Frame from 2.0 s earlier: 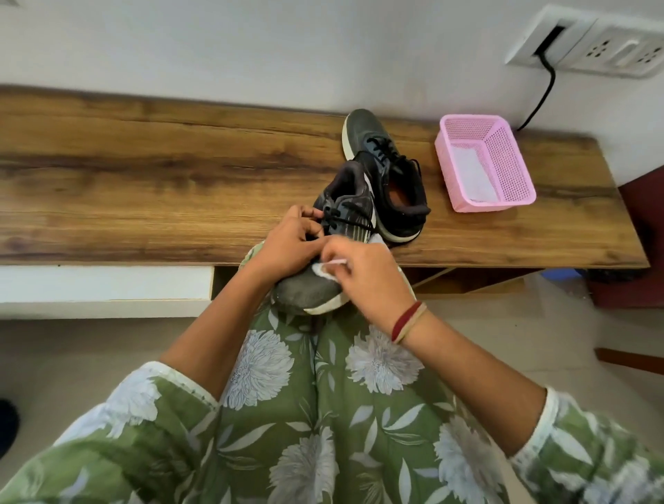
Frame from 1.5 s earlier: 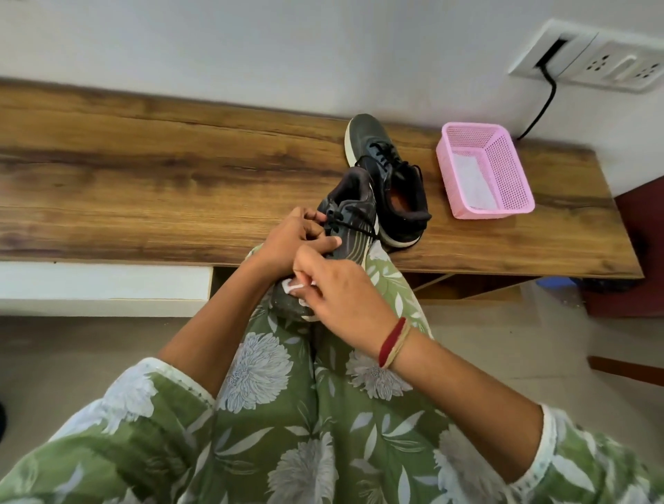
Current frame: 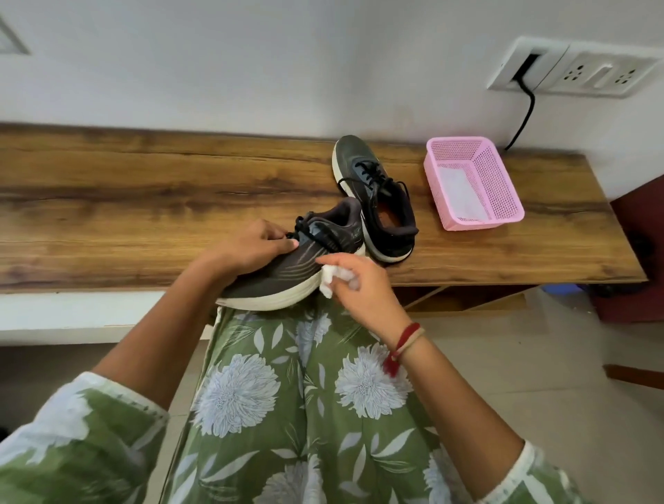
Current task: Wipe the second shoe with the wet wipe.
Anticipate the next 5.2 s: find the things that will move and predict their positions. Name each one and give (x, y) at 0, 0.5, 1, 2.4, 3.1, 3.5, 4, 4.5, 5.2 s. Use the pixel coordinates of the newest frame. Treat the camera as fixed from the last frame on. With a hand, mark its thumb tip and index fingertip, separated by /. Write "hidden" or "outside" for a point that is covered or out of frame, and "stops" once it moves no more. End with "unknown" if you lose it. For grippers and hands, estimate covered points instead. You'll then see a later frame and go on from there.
dark grey sneaker with white sole: (299, 260) (297, 261) (296, 260) (285, 263) (299, 267) (300, 268) (296, 265) stops
crumpled white wet wipe: (335, 277) (340, 239) (398, 176) (375, 175) (332, 240) (354, 219) (312, 267) (327, 248) (297, 283)
left hand: (296, 239)/(284, 263) (294, 244)/(298, 258) (298, 246)/(294, 264) (284, 245)/(286, 266) (296, 247)/(298, 265) (295, 248)/(300, 265) (293, 248)/(292, 268) (293, 245)/(296, 265) (290, 251)/(296, 262)
right hand: (333, 278)/(316, 258) (344, 231)/(323, 209) (403, 171)/(378, 162) (358, 149)/(358, 159) (332, 240)/(332, 234) (359, 226)/(362, 216) (322, 276)/(318, 270) (336, 256)/(331, 248) (311, 295)/(306, 288)

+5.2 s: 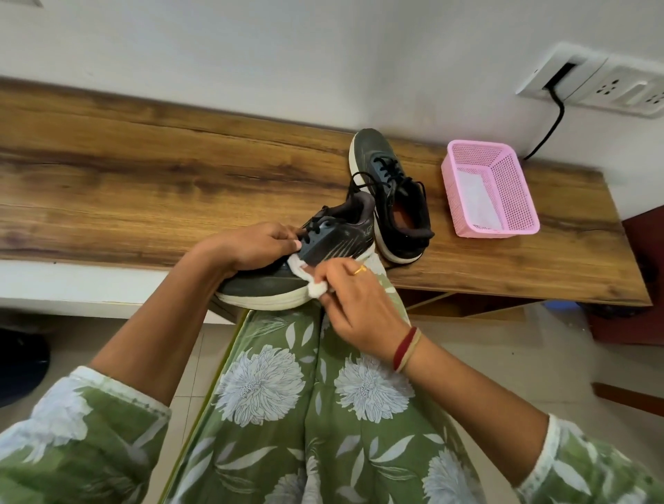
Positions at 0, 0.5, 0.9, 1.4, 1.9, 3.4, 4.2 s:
dark grey sneaker with white sole: (309, 255) (309, 262) (310, 261) (310, 258) (301, 261) (302, 261) (292, 258)
crumpled white wet wipe: (308, 277) (348, 233) (357, 233) (300, 277) (312, 266) (346, 232) (358, 222)
left hand: (303, 243)/(307, 255) (307, 244)/(310, 261) (308, 243)/(307, 264) (305, 243)/(310, 257) (305, 240)/(311, 252) (298, 246)/(301, 262) (287, 243)/(289, 258)
right hand: (322, 291)/(318, 284) (353, 239)/(349, 226) (375, 247)/(365, 230) (322, 295)/(303, 273) (329, 289)/(314, 258) (356, 252)/(345, 227) (369, 235)/(366, 207)

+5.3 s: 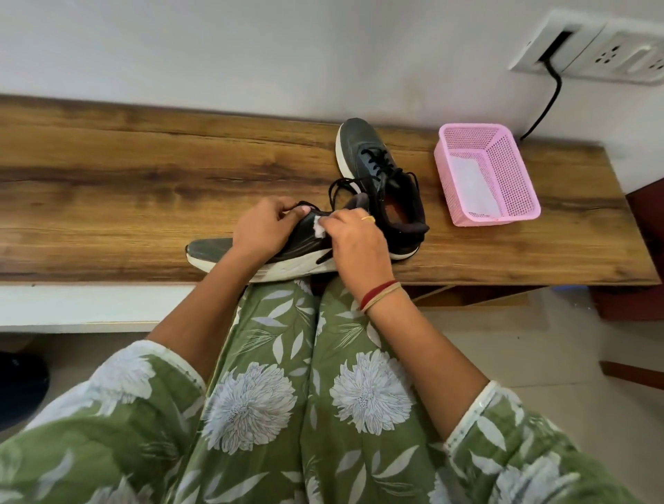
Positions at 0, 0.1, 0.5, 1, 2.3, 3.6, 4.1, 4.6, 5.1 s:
crumpled white wet wipe: (320, 227) (317, 230) (316, 234) (314, 234) (339, 239) (335, 240) (364, 241) (344, 253) (319, 265)
right hand: (334, 229)/(321, 224) (326, 232)/(318, 234) (325, 228)/(329, 226) (322, 239)/(334, 240) (348, 251)/(341, 237) (346, 250)/(332, 247) (358, 244)/(356, 239) (351, 252)/(350, 250) (331, 267)/(328, 266)

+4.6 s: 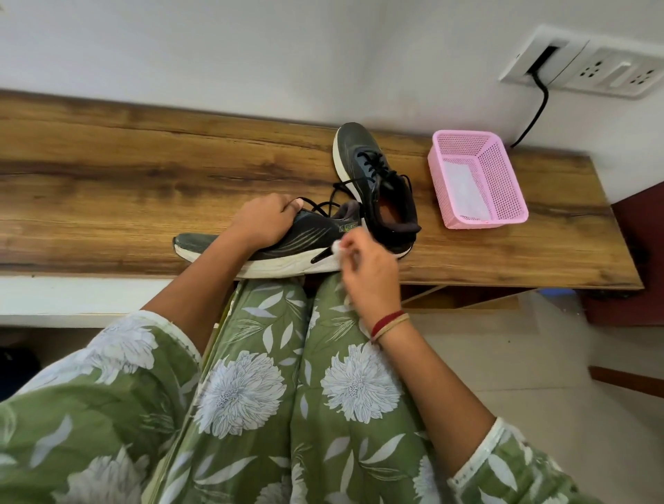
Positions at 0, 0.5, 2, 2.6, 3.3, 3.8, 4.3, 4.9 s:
dark grey sneaker with white sole: (282, 249) (281, 247) (293, 255) (304, 262) (296, 260) (292, 250) (296, 251) (301, 250)
crumpled white wet wipe: (338, 249) (314, 260) (366, 257) (398, 259) (361, 263) (317, 260) (377, 251) (381, 243)
left hand: (301, 196)/(297, 211) (300, 196)/(295, 214) (333, 235)/(319, 239) (332, 244)/(329, 243) (331, 215)/(305, 238) (322, 202)/(290, 224) (391, 207)/(351, 232) (379, 203)/(366, 227)
right hand: (345, 249)/(344, 247) (325, 263)/(322, 262) (374, 258)/(365, 247) (396, 255)/(397, 244) (366, 275)/(360, 264) (343, 267)/(326, 256) (377, 244)/(375, 235) (392, 238)/(388, 224)

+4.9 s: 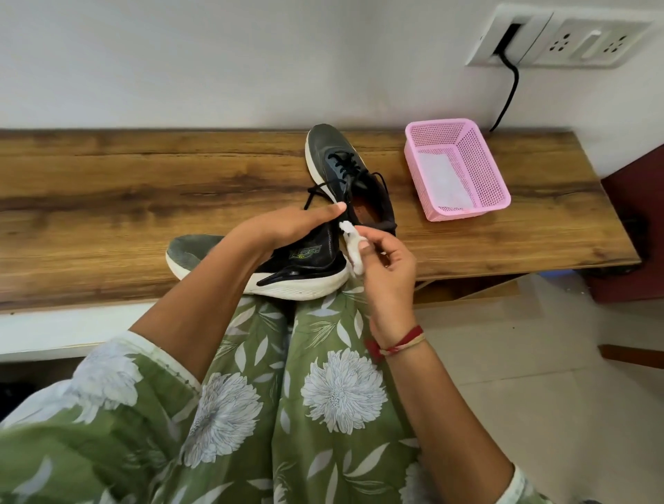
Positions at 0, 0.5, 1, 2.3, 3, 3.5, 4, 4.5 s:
dark grey sneaker with white sole: (273, 262) (267, 263) (268, 265) (266, 265) (258, 262) (255, 260) (259, 264) (255, 266)
crumpled white wet wipe: (353, 246) (327, 242) (329, 254) (319, 229) (343, 247) (311, 235) (296, 253) (279, 260)
left hand: (346, 205)/(339, 230) (326, 211)/(324, 233) (328, 213)/(323, 237) (324, 212)/(319, 240) (313, 231)/(284, 247) (302, 219)/(308, 230) (291, 228)/(303, 221) (293, 229)/(301, 217)
right hand: (364, 240)/(357, 227) (337, 256)/(329, 245) (336, 261)/(330, 251) (327, 245)/(319, 230) (352, 239)/(347, 227) (321, 246)/(315, 236) (319, 254)/(306, 242) (297, 259)/(283, 254)

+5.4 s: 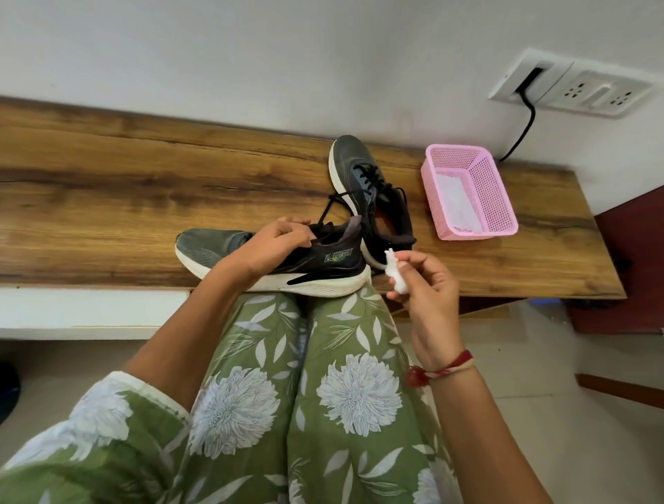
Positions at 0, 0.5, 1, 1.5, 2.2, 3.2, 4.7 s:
dark grey sneaker with white sole: (284, 264) (280, 266) (275, 266) (271, 262) stops
crumpled white wet wipe: (395, 271) (365, 249) (360, 254) (345, 250) (340, 250) (365, 251) (351, 243)
left hand: (311, 241)/(321, 251) (308, 238)/(313, 239) (308, 237)/(314, 244) (309, 240)/(314, 242) (312, 264)/(313, 244) (313, 263)/(315, 240) (309, 275)/(313, 235)
right hand: (400, 262)/(395, 256) (356, 243)/(357, 235) (360, 251)/(354, 246) (341, 248)/(337, 244) (338, 246)/(352, 242) (360, 245)/(368, 241) (346, 239)/(353, 239)

